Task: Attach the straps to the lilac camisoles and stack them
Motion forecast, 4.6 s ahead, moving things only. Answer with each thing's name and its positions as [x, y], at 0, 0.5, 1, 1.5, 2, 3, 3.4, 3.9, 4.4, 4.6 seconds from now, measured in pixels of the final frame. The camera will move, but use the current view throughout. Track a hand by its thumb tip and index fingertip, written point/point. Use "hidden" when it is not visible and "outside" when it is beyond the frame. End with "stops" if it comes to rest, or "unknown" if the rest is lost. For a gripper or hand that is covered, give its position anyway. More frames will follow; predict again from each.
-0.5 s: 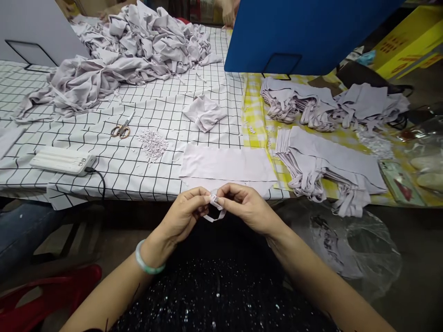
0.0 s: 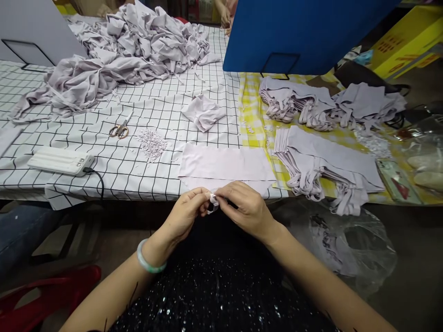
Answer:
lilac camisole with straps: [226, 170] [226, 170] [225, 168] [225, 168] [225, 170] [224, 172] [222, 170] [220, 170] [231, 172] [246, 170]
left hand: [213, 194]/[211, 203] [212, 195]/[210, 200] [214, 200]/[219, 204] [218, 201]/[226, 208] [220, 206]/[220, 218] [215, 192]/[220, 193] [208, 188]/[206, 186] [185, 173]/[184, 171] [193, 157]/[188, 157] [223, 152]/[217, 152]
right hand: [221, 196]/[213, 199] [222, 193]/[221, 197] [230, 185]/[228, 189] [231, 196]/[224, 194] [223, 209]/[223, 204] [226, 149]/[222, 154] [216, 148]/[211, 150] [222, 154]/[212, 144] [274, 197]/[269, 187] [279, 192]/[274, 181]

